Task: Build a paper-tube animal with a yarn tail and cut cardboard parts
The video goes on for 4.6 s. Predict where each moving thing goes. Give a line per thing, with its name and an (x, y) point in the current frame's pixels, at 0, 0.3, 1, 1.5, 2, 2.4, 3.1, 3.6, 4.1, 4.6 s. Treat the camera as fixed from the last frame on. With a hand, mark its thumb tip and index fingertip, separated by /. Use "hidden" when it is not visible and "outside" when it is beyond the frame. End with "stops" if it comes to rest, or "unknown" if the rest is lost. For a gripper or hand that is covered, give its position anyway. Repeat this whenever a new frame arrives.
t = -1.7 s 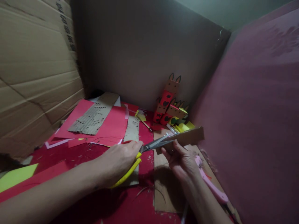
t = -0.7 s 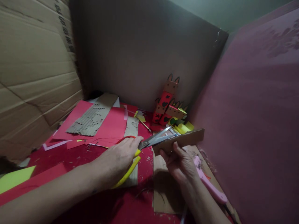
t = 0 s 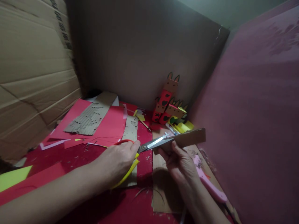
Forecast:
plain brown cardboard strip: (180, 141) (179, 141) (176, 142) (176, 142) (172, 141) (172, 142) (167, 145) (168, 145) (167, 145) (169, 143)
left hand: (130, 156)/(135, 154) (132, 157)/(132, 158) (133, 160)/(134, 160) (134, 158)/(132, 161) (122, 159)/(128, 159) (131, 158)/(133, 157) (124, 159)/(130, 161) (131, 160)/(135, 157) (130, 161)/(129, 161) (135, 160)/(140, 145)
right hand: (171, 141)/(174, 138) (171, 141)/(174, 138) (167, 142)/(169, 140) (168, 142)/(170, 141) (176, 138)/(178, 135) (181, 134)/(181, 134) (175, 137)/(175, 137) (175, 138)/(175, 135) (174, 138)/(174, 136) (173, 139)/(174, 138)

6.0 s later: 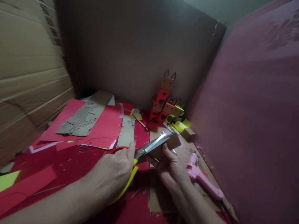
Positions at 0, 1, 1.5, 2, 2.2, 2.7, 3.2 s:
scissors with yellow and red handles: (138, 154) (139, 156) (135, 146) (136, 152) (136, 155) (138, 157) (138, 157)
left hand: (127, 164)/(133, 147) (124, 169)/(134, 151) (128, 158)/(133, 138) unknown
right hand: (163, 143)/(163, 139) (160, 145)/(160, 142) (166, 142)/(167, 140) (170, 142)/(166, 139) (178, 137)/(174, 137) (176, 138)/(174, 140) (184, 151)/(181, 148)

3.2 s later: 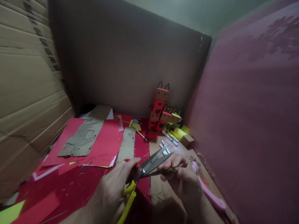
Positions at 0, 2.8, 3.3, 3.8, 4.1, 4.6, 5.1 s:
scissors with yellow and red handles: (137, 176) hidden hidden hidden (131, 149) (141, 140) (141, 134)
plain brown cardboard strip: (158, 172) (163, 171) (163, 172) (162, 165) (161, 164) (159, 161) (152, 173)
right hand: (178, 171)/(176, 166) (170, 182)/(172, 173) (163, 180)/(162, 173) (166, 168)/(165, 163) (165, 165)/(166, 164) (164, 158)/(166, 143) (154, 162)/(149, 154)

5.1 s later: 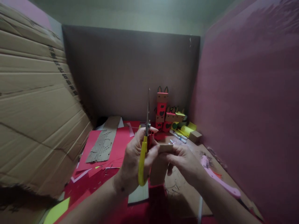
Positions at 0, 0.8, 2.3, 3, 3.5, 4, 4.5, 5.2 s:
scissors with yellow and red handles: (146, 134) (156, 134) (146, 143) (143, 148) (142, 146) (152, 150) (156, 158) (162, 168)
plain brown cardboard strip: (160, 164) (181, 186) (175, 185) (179, 183) (170, 187) (171, 199) (170, 160) (173, 160)
left hand: (158, 145)/(157, 134) (168, 151)/(163, 137) (155, 151)/(153, 145) (151, 146)/(152, 154) (153, 153)/(150, 145) (162, 161)/(159, 152) unknown
right hand: (161, 156)/(156, 150) (166, 166)/(164, 167) (164, 172)/(158, 177) (168, 168)/(160, 175) (161, 177)/(156, 175) (162, 167)/(159, 170) (181, 143)/(182, 142) (182, 144)/(183, 144)

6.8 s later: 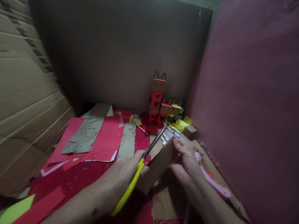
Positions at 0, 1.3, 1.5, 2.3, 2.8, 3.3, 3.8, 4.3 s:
scissors with yellow and red handles: hidden (148, 165) (148, 165) (148, 165) (145, 156) (139, 152) (134, 146) (143, 158)
plain brown cardboard strip: (157, 166) (160, 162) (160, 162) (159, 164) (155, 166) (151, 172) (152, 168) (153, 175)
right hand: (173, 139)/(175, 140) (172, 141)/(175, 141) (171, 141)/(175, 142) (169, 142)/(173, 144) (171, 142)/(173, 143) (177, 144)/(165, 136) (171, 145)/(171, 140) (164, 150)/(163, 144)

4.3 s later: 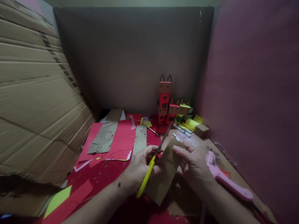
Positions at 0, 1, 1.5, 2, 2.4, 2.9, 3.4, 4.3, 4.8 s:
scissors with yellow and red handles: (155, 156) (157, 164) (158, 165) stops
plain brown cardboard strip: (165, 170) (171, 158) (171, 159) (171, 159) (173, 160) (173, 161) (171, 164) (172, 161) (172, 161)
left hand: (168, 171)/(165, 154) (153, 171)/(158, 163) (152, 175)/(157, 168) (153, 176)/(157, 169) (158, 176)/(161, 169) (159, 176)/(158, 174) (151, 175)/(154, 174) (155, 171)/(156, 173) (160, 177)/(158, 176)
right hand: (174, 147)/(173, 142) (178, 144)/(179, 143) (177, 145)/(180, 144) (179, 143)/(180, 142) stops

